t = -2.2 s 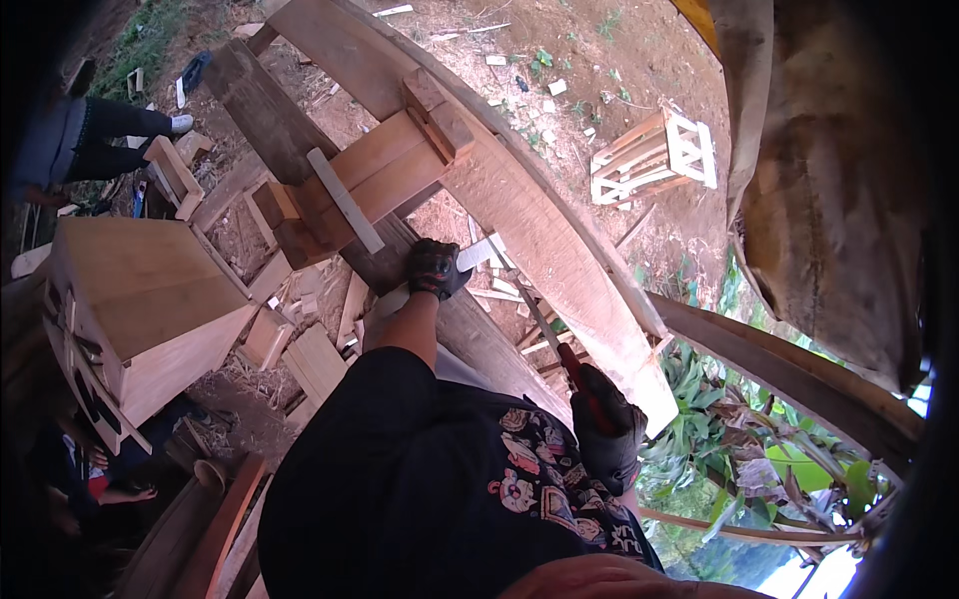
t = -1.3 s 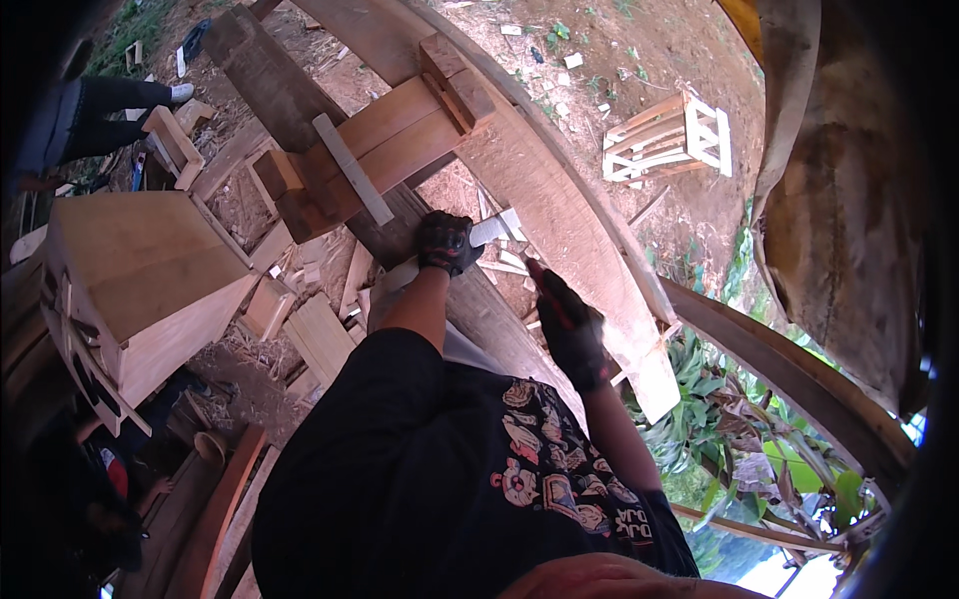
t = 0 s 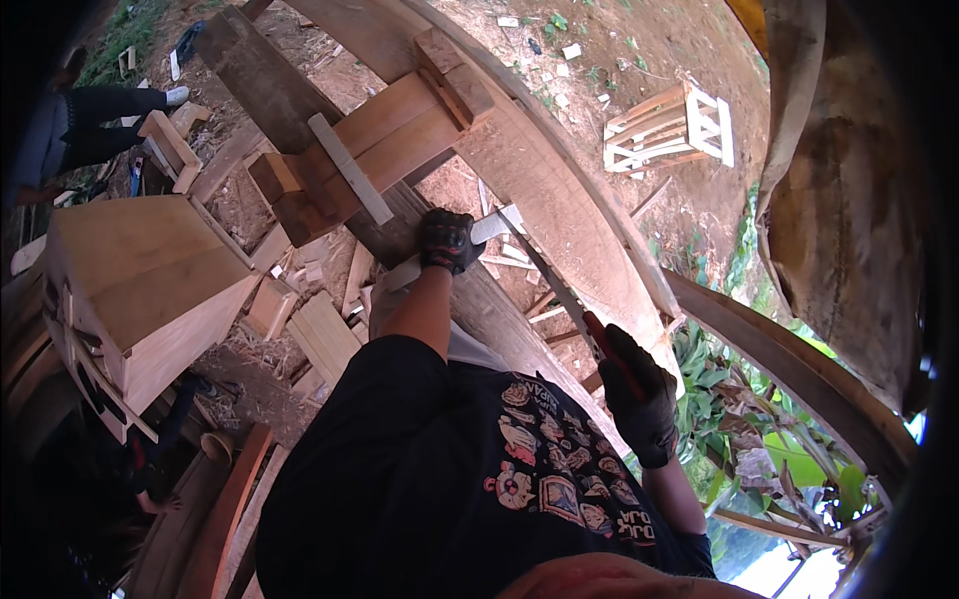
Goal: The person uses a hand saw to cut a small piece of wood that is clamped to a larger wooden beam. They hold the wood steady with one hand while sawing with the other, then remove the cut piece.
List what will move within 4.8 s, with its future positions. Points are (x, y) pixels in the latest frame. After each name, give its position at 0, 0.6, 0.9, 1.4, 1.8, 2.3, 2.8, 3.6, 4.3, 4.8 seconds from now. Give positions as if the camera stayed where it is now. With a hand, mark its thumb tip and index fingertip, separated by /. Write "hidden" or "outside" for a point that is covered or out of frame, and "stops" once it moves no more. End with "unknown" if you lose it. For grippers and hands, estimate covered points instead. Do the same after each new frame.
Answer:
hand saw with red handle: (569, 301) (571, 283) (573, 322) (518, 234) (554, 282) (505, 215) (543, 271) (545, 272) (564, 300) (515, 227)
right hand: (601, 360)/(605, 327) (608, 336)/(613, 304) (597, 379)/(604, 357) (534, 281)/(537, 250) (573, 336)/(582, 312) (521, 264)/(524, 233) (560, 322)/(573, 281) (566, 325)/(564, 286) (592, 358)/(589, 319) (533, 276)/(533, 242)

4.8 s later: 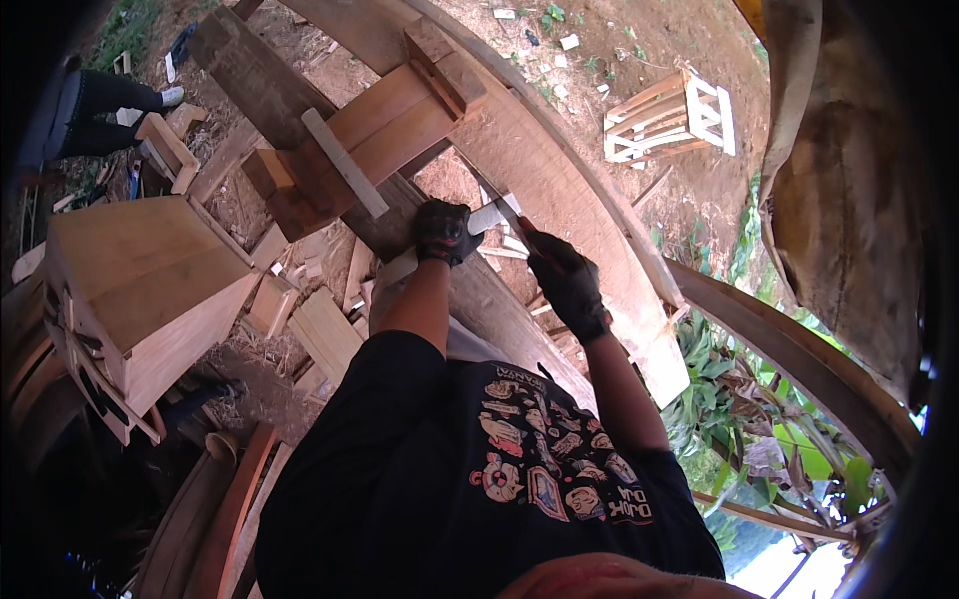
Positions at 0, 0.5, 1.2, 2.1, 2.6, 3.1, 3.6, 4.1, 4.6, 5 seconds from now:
hand saw with red handle: (511, 217) (507, 210) (552, 276) (519, 227) (539, 253) (494, 194) (559, 272) (518, 228) (491, 190) (568, 289)
right hand: (531, 266)/(530, 232) (528, 262)/(526, 238) (575, 337)/(573, 311) (545, 273)/(541, 258) (572, 310)/(567, 288) (512, 236)/(507, 223) (590, 325)/(583, 305) (547, 274)/(541, 259) (506, 229)/(499, 217) (593, 352)/(588, 335)

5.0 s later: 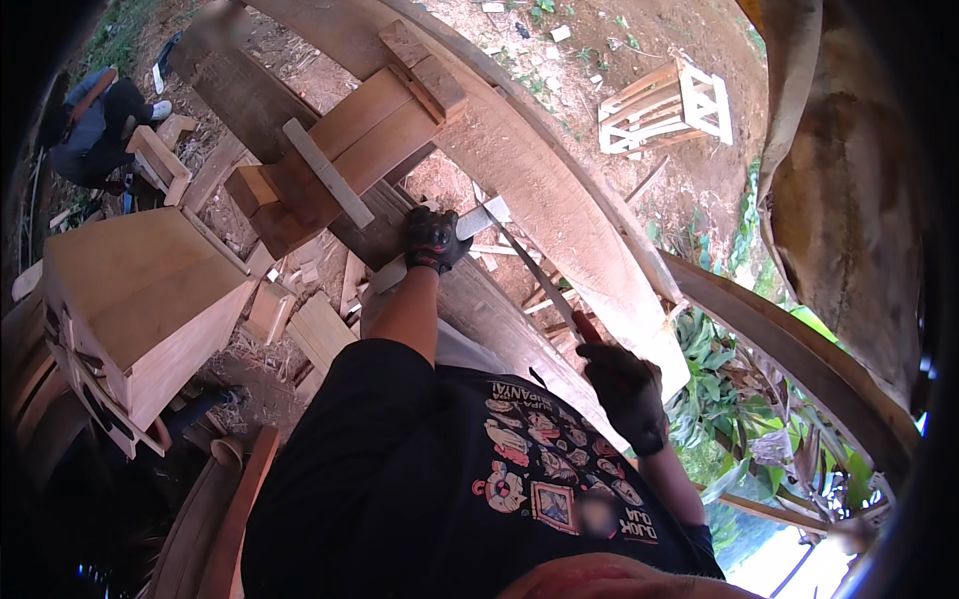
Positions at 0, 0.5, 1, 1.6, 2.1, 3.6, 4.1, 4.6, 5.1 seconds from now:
hand saw with red handle: (557, 298) (496, 214) (543, 285) (521, 263) (581, 379) (582, 351) (592, 332) (586, 334) (584, 322)
short pale wood strip: (468, 225) (467, 226) (467, 230) (464, 225) (457, 215) (584, 386) (584, 386) (584, 386) (563, 318)
left hand: (469, 237)/(451, 225) (469, 237)/(452, 224) (470, 239)/(452, 226) (469, 232)/(449, 220) (462, 233)/(442, 215) (554, 382)/(550, 361) (542, 327)/(532, 306) (558, 316)/(561, 315) (546, 317)/(551, 305)
right hand: (583, 363)/(578, 345) (518, 239)/(509, 226) (563, 342)/(558, 326) (530, 312)/(525, 299) (564, 414)/(569, 400) (517, 399)/(566, 372) (521, 365)/(574, 331) (586, 388)/(607, 371) (536, 330)/(569, 326)

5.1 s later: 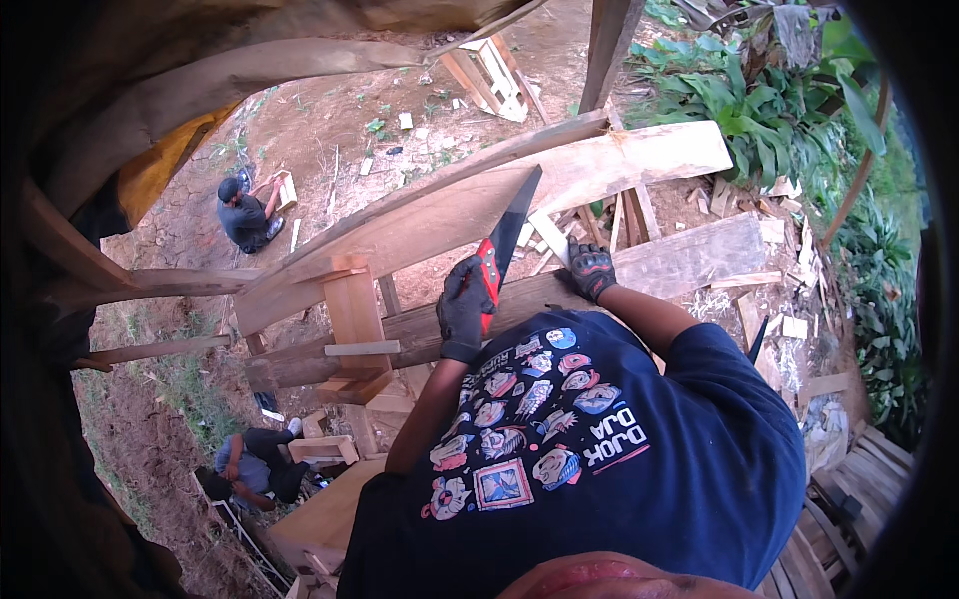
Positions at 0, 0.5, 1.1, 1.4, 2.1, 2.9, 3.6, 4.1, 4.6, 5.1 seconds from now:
hand saw with red handle: (505, 240) (496, 247) (528, 257) (527, 257) (529, 256) (532, 259) (543, 240) (550, 243) (541, 233) (545, 246)
left hand: (476, 272)/(476, 263) (468, 285)/(470, 275) (493, 301)/(498, 282) (495, 300)/(498, 284) (491, 296)/(495, 283) (498, 303)/(504, 287) (502, 281)/(508, 268) (518, 286)/(516, 252) (513, 277)/(509, 272) (514, 286)/(512, 279)
right hand: (558, 271)/(574, 239) (578, 265)/(589, 238) (575, 265)/(587, 241) (575, 265)/(587, 247) (573, 263)/(591, 256) stops

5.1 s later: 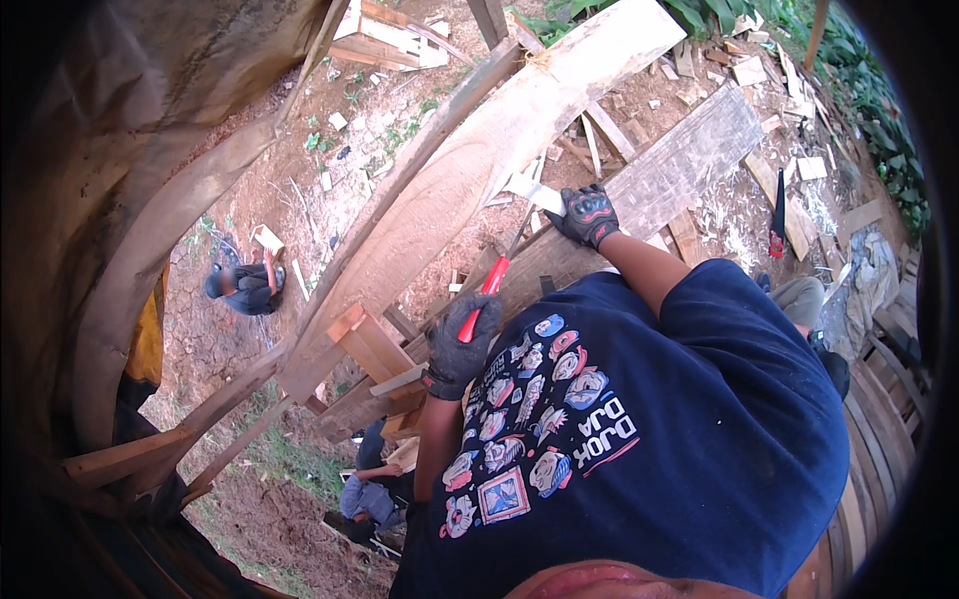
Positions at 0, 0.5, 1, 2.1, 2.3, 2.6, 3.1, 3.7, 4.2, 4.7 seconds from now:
hand saw with red handle: (509, 249) (512, 241) (498, 260) (512, 252) (544, 199) (528, 192) (525, 228) (516, 213) (540, 187) (500, 247)
short pale wood strip: (547, 199) (547, 198) (548, 200) (549, 206) (526, 197) (547, 208) stops
left hand: (494, 310)/(490, 301) (497, 302)/(493, 295) (484, 334)/(480, 325) (507, 302)/(501, 294) (566, 258)/(559, 247) (531, 237)/(526, 233) (521, 288)/(517, 280) (497, 257)/(500, 256) (540, 228)/(537, 227) (489, 305)/(486, 298)

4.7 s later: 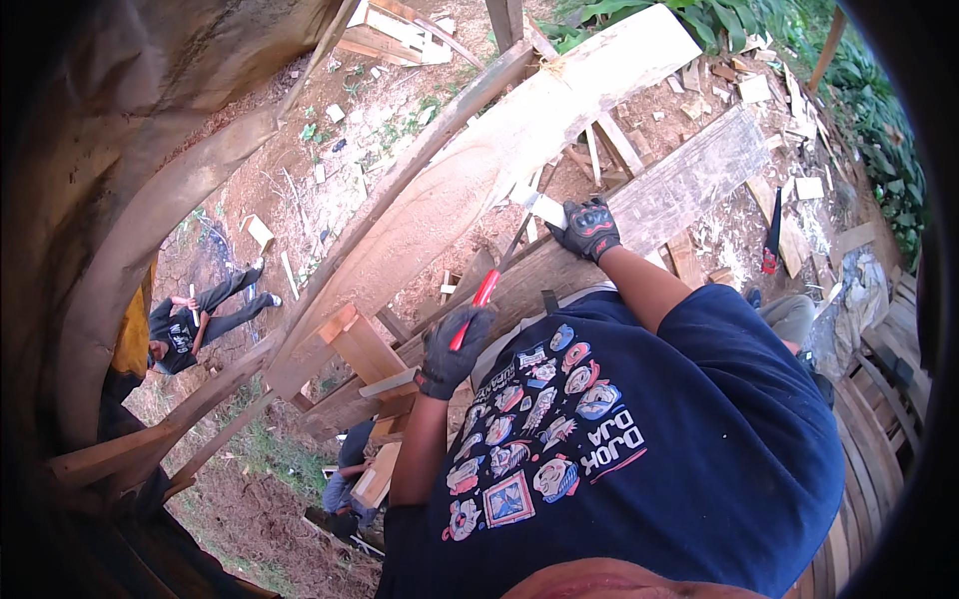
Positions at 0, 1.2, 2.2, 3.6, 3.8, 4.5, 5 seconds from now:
hand saw with red handle: (505, 258) (539, 206) (519, 247) (529, 217) (544, 206) (519, 244) (501, 252)
short pale wood strip: (550, 211) (529, 201) (538, 207) (538, 218) (534, 200) (543, 204) (541, 206)
left hand: (491, 317)/(488, 308) (544, 254)/(538, 248) (517, 306)/(513, 296) (529, 263)/(524, 257) (544, 254)/(538, 246) (515, 301)/(509, 290) (486, 315)/(485, 308)

